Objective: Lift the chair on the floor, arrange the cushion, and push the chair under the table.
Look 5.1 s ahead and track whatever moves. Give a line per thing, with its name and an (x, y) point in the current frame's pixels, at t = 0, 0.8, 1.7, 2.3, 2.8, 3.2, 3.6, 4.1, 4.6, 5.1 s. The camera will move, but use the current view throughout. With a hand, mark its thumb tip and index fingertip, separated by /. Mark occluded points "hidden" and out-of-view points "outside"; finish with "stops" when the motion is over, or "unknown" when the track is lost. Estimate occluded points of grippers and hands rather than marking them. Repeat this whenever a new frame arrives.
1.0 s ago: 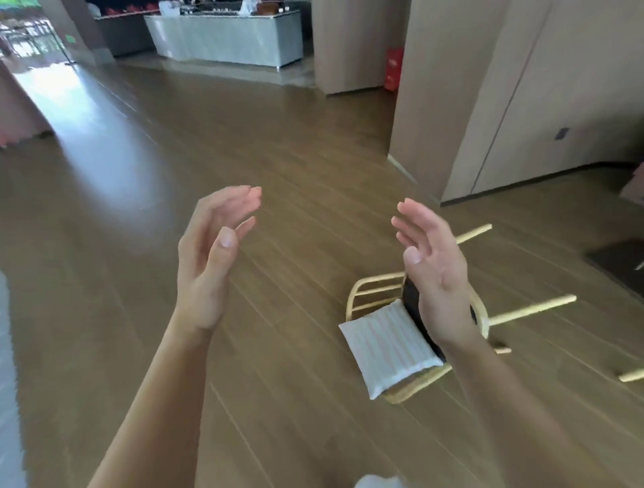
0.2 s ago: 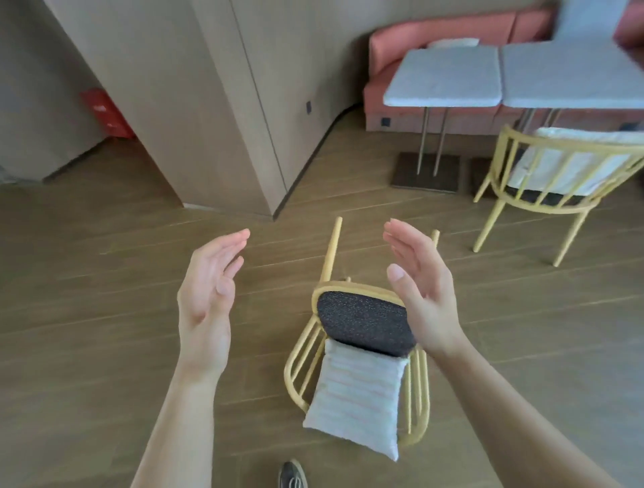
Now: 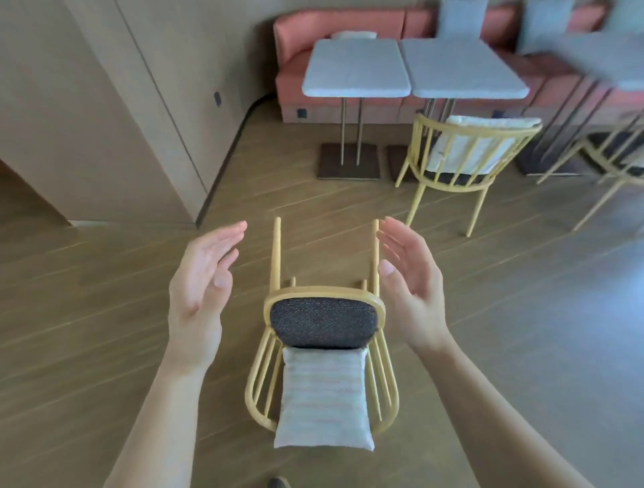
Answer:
wooden armchair with dark speckled seat: (323, 332) (323, 332) (324, 329) (328, 267) (327, 242) (330, 241) (333, 238) (325, 234) (328, 238) (336, 209)
white striped cushion: (324, 397) (324, 397) (323, 402) (326, 337) (331, 295) (336, 288) (339, 277) (333, 264) (333, 262) (337, 233)
left hand: (224, 256)/(238, 221) (299, 373)/(296, 356) (297, 391)/(280, 369) (297, 309)/(279, 298) (307, 267)/(290, 267) (308, 260)/(296, 266) (317, 246)/(318, 249) (321, 290)/(319, 272) (320, 292)/(315, 290) (324, 260)/(320, 260)
right hand: (378, 256)/(382, 222) (342, 368)/(352, 358) (347, 393)/(351, 389) (356, 317)/(361, 329) (359, 269)/(360, 283) (361, 261)/(365, 278) (352, 249)/(359, 256) (329, 278)/(339, 260) (334, 295)/(343, 291) (347, 260)/(352, 263)

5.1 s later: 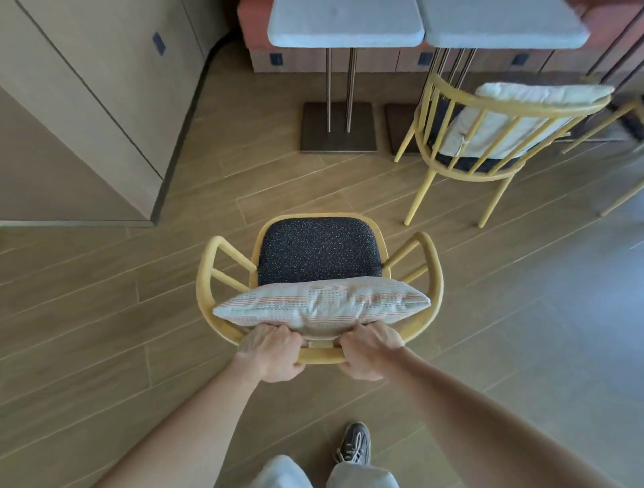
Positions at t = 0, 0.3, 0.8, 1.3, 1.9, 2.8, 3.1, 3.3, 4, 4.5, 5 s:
wooden armchair with dark speckled seat: (320, 267) (317, 222) (318, 153) (327, 103) (323, 73) (321, 69) (325, 70) (329, 75) (343, 74) (349, 73) (352, 73)
white striped cushion: (322, 305) (321, 255) (324, 181) (331, 127) (325, 95) (322, 90) (323, 92) (328, 99) (341, 97) (347, 96) (350, 96)
left hand: (303, 356)/(299, 348) (301, 297)/(295, 291) (303, 212)/(295, 210) (316, 152)/(313, 154) (311, 116)/(306, 120) (313, 111)/(306, 114) (314, 113)/(310, 115) (318, 120)/(313, 123) (334, 118)/(329, 123) (341, 117)/(336, 120) (344, 118)/(338, 121)
right hand: (338, 357)/(346, 354) (332, 296)/(339, 296) (331, 213)/(334, 216) (338, 150)/(341, 156) (331, 117)/(335, 123) (329, 113)/(338, 118) (331, 115)/(339, 120) (337, 123)/(345, 128) (354, 119)/(359, 124) (359, 119)/(365, 123) (361, 118)/(368, 122)

